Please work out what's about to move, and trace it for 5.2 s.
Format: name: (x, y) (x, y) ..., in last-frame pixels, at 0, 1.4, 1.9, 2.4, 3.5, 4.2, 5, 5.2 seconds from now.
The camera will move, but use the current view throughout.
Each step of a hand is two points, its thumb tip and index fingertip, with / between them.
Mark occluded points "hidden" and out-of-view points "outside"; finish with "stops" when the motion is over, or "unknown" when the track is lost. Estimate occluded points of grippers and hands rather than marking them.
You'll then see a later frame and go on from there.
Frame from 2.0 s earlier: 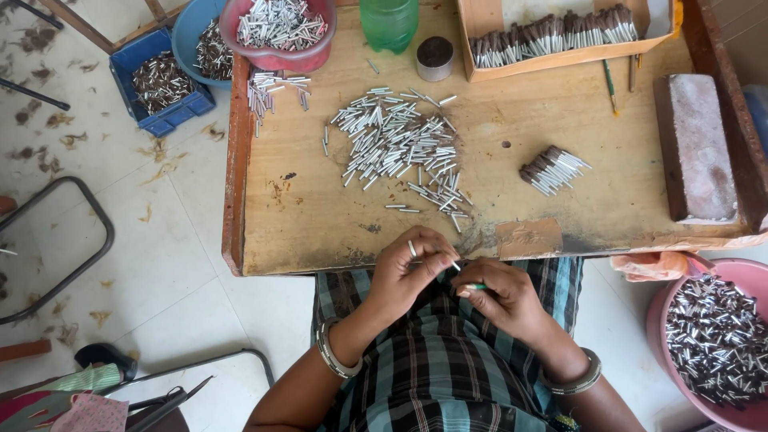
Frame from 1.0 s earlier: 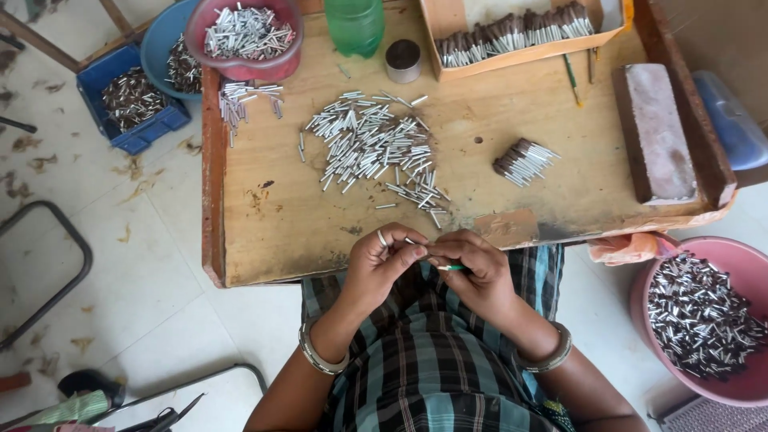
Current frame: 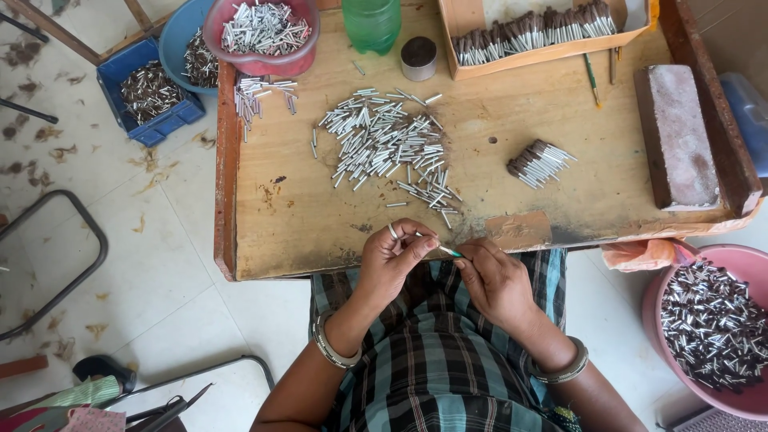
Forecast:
green-handled metal-tipped tool: (451, 252) (540, 185) (460, 255) (458, 252) (525, 183) (469, 249) (457, 251) (463, 260)
silver ferrule with brown bristles: (425, 238) hidden (527, 193) (527, 193) hidden hidden hidden hidden
left hand: (430, 243)/(431, 237) (397, 216)/(390, 212) (428, 245)/(422, 240) (438, 244)/(437, 237) (400, 201)/(393, 193) (434, 235)/(432, 224) (439, 244)/(438, 237) (444, 251)/(436, 247)
right hand: (458, 262)/(461, 252) (524, 192)/(534, 182) (450, 266)/(454, 250) (462, 262)/(465, 251) (523, 194)/(533, 181) (451, 248)/(446, 237) (459, 261)/(463, 252) (462, 270)/(464, 262)

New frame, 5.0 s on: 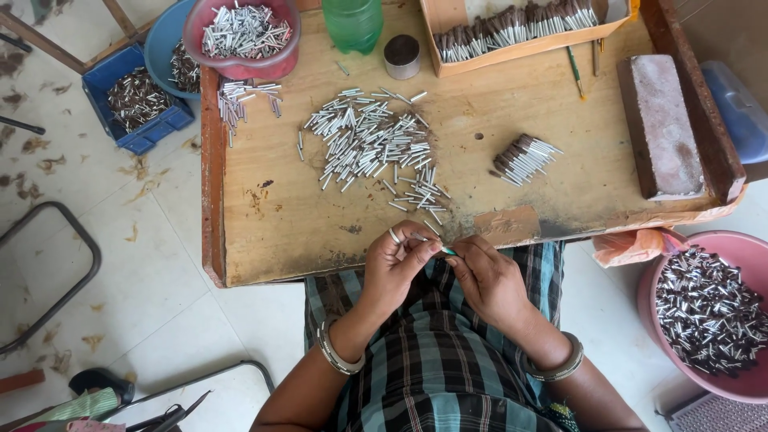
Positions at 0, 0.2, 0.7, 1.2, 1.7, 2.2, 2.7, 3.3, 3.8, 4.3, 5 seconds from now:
green-handled metal-tipped tool: (449, 251) (456, 260) (466, 273) (471, 223) (448, 251) (450, 254) (464, 267) (506, 205) (499, 182) (445, 245) (477, 284)
silver ferrule with brown bristles: (424, 239) (425, 246) (452, 256) (490, 225) (526, 196) (526, 196) (526, 196) hidden hidden hidden hidden
silver ferrule with brown bristles: hidden hidden hidden (406, 226) (412, 232) (428, 241) (440, 247) hidden hidden hidden hidden
silver ferrule with brown bristles: hidden hidden hidden hidden hidden hidden hidden (406, 213) (412, 222) (418, 233) (454, 274)
left hand: (431, 245)/(429, 238) (435, 252)/(428, 248) (440, 256)/(445, 254) (411, 227)/(406, 222) (416, 233)/(411, 227) (435, 248)/(427, 242) (437, 250)/(441, 245) (405, 220)/(402, 214) (413, 234)/(406, 229) (418, 235)/(419, 230) (443, 262)/(446, 261)
right hand: (451, 261)/(455, 251) (455, 270)/(457, 262) (451, 278)/(453, 270) (468, 223)/(471, 211) (448, 257)/(453, 244) (452, 263)/(455, 253) (450, 276)/(451, 271) (528, 207)/(520, 185) (491, 195)/(497, 179) (448, 254)/(453, 243) (451, 287)/(459, 279)

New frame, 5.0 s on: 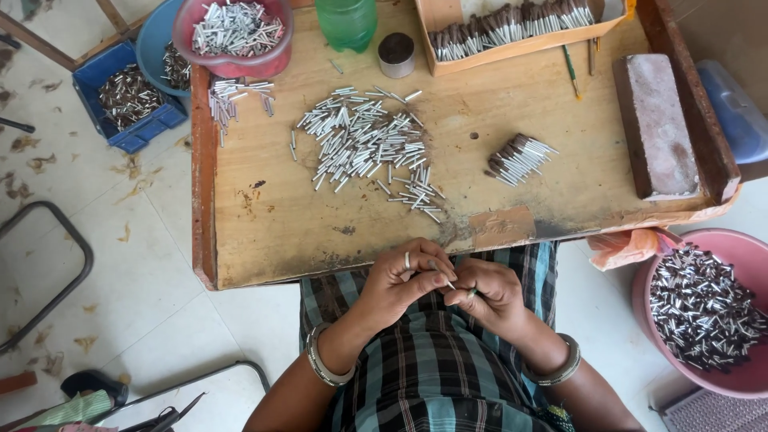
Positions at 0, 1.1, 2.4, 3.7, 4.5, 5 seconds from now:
green-handled metal-tipped tool: (472, 293) (448, 254) (467, 273) (447, 251) (467, 269) (504, 191)
silver ferrule with brown bristles: hidden (423, 250) (445, 261) hidden hidden hidden
silver ferrule with brown bristles: hidden hidden hidden (420, 236) (445, 256) hidden
left hand: (438, 272)/(441, 271) (422, 249)/(420, 242) (438, 260)/(443, 255) (423, 242)/(426, 235) (439, 252)/(444, 251) (384, 204)/(375, 202)
right hand: (447, 297)/(454, 288) (433, 263)/(440, 249) (448, 286)/(450, 275) (449, 260)/(453, 248) (451, 280)/(454, 272) (494, 198)/(502, 185)

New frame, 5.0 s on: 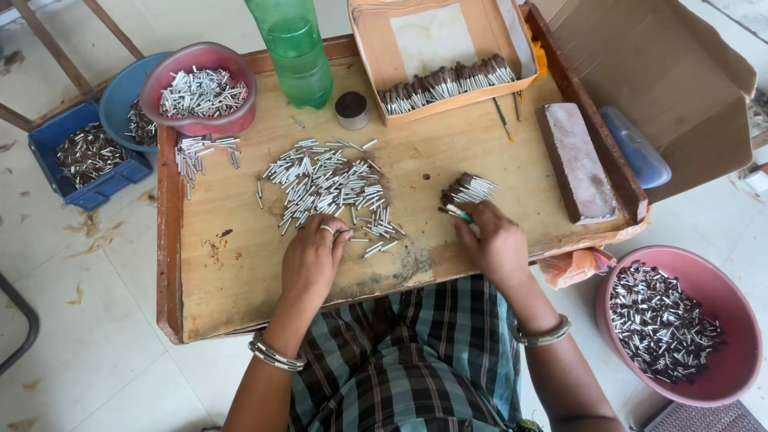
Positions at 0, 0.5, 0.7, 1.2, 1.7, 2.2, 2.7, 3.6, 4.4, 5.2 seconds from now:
green-handled metal-tipped tool: (461, 215) (415, 254) (421, 270) (417, 275) (432, 281) (433, 262) (419, 265) (416, 276) (455, 239) (415, 271)
silver ferrule with brown bristles: hidden (390, 249) (397, 265) (389, 263) (394, 271) (410, 257) (392, 259) (395, 266) hidden hidden
left hand: (351, 235)/(342, 233) (385, 253)/(381, 247) (397, 270)/(394, 263) (390, 265)/(391, 262) (407, 281)/(396, 281) (399, 264)/(399, 251) (394, 261)/(390, 256) (402, 272)/(399, 267) (390, 258)/(388, 247) (389, 265)/(384, 260)
right hand: (453, 221)/(458, 209) (409, 262)/(406, 248) (405, 276)/(403, 264) (419, 283)/(423, 273) (422, 298)/(424, 282) (429, 266)/(434, 262) (419, 262)/(416, 250) (418, 284)/(420, 277) (448, 245)/(455, 242) (410, 281)/(412, 263)

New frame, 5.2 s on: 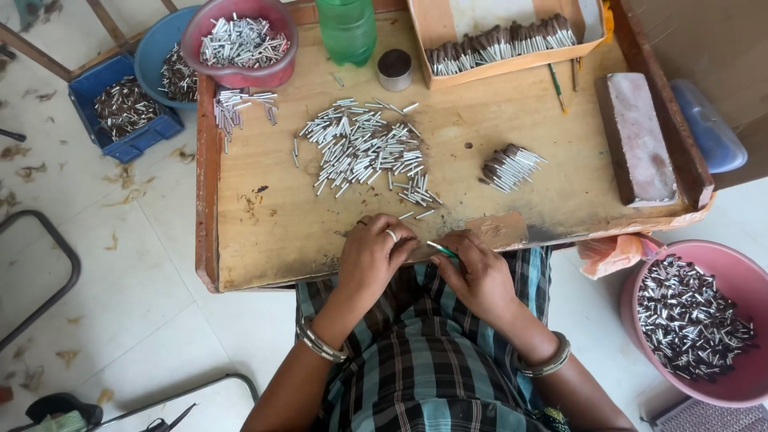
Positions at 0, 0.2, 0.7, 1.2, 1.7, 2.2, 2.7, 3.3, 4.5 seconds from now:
green-handled metal-tipped tool: (444, 251) (446, 249) (447, 258) (459, 273) (522, 178) (448, 248) (445, 251) (465, 283) (451, 243)
silver ferrule with brown bristles: (412, 229) (414, 231) (423, 246) (438, 258) hidden hidden hidden hidden hidden
silver ferrule with brown bristles: (406, 216) (406, 216) (406, 216) (406, 216) (405, 217) (411, 230) (420, 236) (433, 248) hidden
left hand: (416, 243)/(412, 237) (420, 239)/(418, 235) (433, 250)/(425, 247) (429, 249)/(434, 251) (403, 224)/(399, 210) (415, 236)/(413, 230) (426, 243)/(424, 236) (433, 256)/(438, 257) (424, 233)/(422, 228)
right hand: (437, 260)/(442, 243) (445, 260)/(450, 247) (449, 264)/(452, 255) (441, 285)/(448, 271) (512, 180)/(524, 175) (449, 256)/(452, 243) (448, 260)/(452, 249) (450, 286)/(454, 278) (451, 254)/(454, 241)

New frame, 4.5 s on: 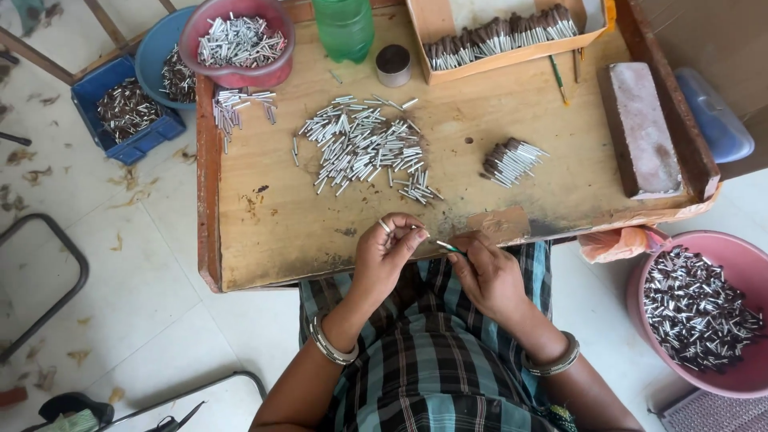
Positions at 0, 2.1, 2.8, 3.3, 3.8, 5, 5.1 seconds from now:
green-handled metal-tipped tool: (450, 247) (433, 195) (463, 269) (455, 267) (446, 266) (470, 247) (491, 217)
right hand: (450, 258)/(454, 245) (437, 205)/(436, 193) (439, 268)/(440, 261) (449, 274)/(453, 257) (450, 277)/(453, 262) (464, 254)/(469, 247) (486, 224)/(494, 219)

